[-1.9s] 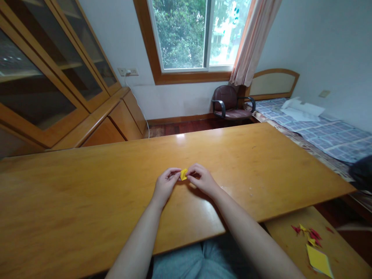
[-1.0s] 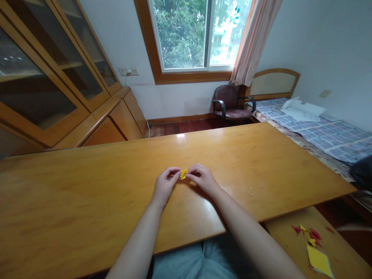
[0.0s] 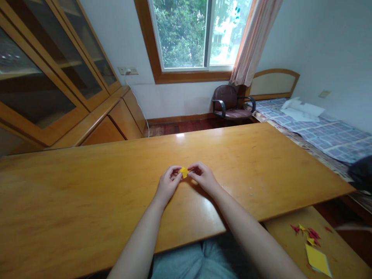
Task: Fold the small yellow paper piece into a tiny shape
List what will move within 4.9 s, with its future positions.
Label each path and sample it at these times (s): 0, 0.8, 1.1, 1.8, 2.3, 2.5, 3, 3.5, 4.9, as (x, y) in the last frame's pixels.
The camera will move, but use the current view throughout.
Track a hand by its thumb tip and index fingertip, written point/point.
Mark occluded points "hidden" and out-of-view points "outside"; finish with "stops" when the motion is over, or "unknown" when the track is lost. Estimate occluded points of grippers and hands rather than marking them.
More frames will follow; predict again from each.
left hand: (183, 174)/(182, 169) (182, 175)/(185, 171) (182, 175)/(185, 173) (184, 178)/(184, 178) (185, 177)/(184, 179) (184, 177)/(183, 176) (182, 176)/(181, 173) stops

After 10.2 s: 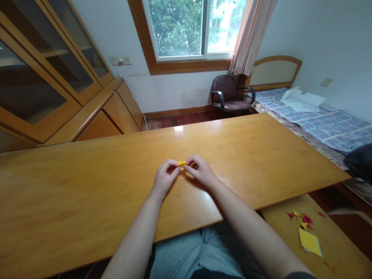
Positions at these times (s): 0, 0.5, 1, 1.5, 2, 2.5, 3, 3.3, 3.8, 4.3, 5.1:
left hand: (180, 167)/(179, 167) (177, 165)/(172, 163) (179, 166)/(176, 166) (182, 168)/(179, 165) (182, 169)/(180, 167) (185, 171)/(183, 169) (184, 168)/(180, 167) (183, 167)/(182, 169) (180, 165)/(178, 164) (180, 164)/(178, 157) (180, 166)/(176, 158)
right hand: (185, 167)/(187, 166) (184, 168)/(187, 163) (182, 169)/(184, 166) (185, 167)/(184, 167) (185, 166)/(186, 166) (186, 167)/(187, 156) (185, 167)/(186, 160) (184, 167)/(186, 163) (185, 170)/(183, 171) stops

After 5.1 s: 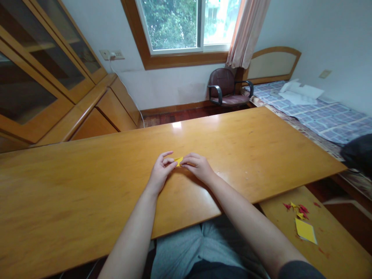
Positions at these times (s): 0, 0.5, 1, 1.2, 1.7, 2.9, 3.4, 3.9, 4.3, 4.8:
right hand: (182, 165)/(180, 166) (182, 164)/(181, 166) (183, 162)/(181, 163) (183, 162)/(182, 163) (184, 162)/(183, 164) (183, 162)/(184, 163) (184, 162)/(186, 159) (183, 163)/(182, 163) (182, 165)/(182, 167) (182, 164)/(182, 167)

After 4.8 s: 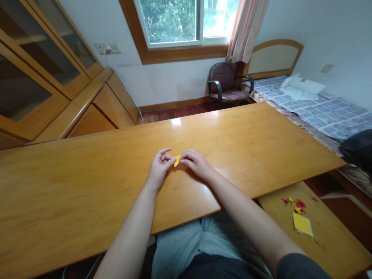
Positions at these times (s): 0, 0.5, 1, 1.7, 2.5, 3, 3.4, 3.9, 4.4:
left hand: (176, 159)/(171, 150) (179, 162)/(173, 148) (181, 163)/(176, 150) stops
right hand: (181, 161)/(181, 163) (182, 159)/(182, 161) (182, 159)/(183, 160) (182, 159)/(185, 155) (183, 157)/(186, 153) stops

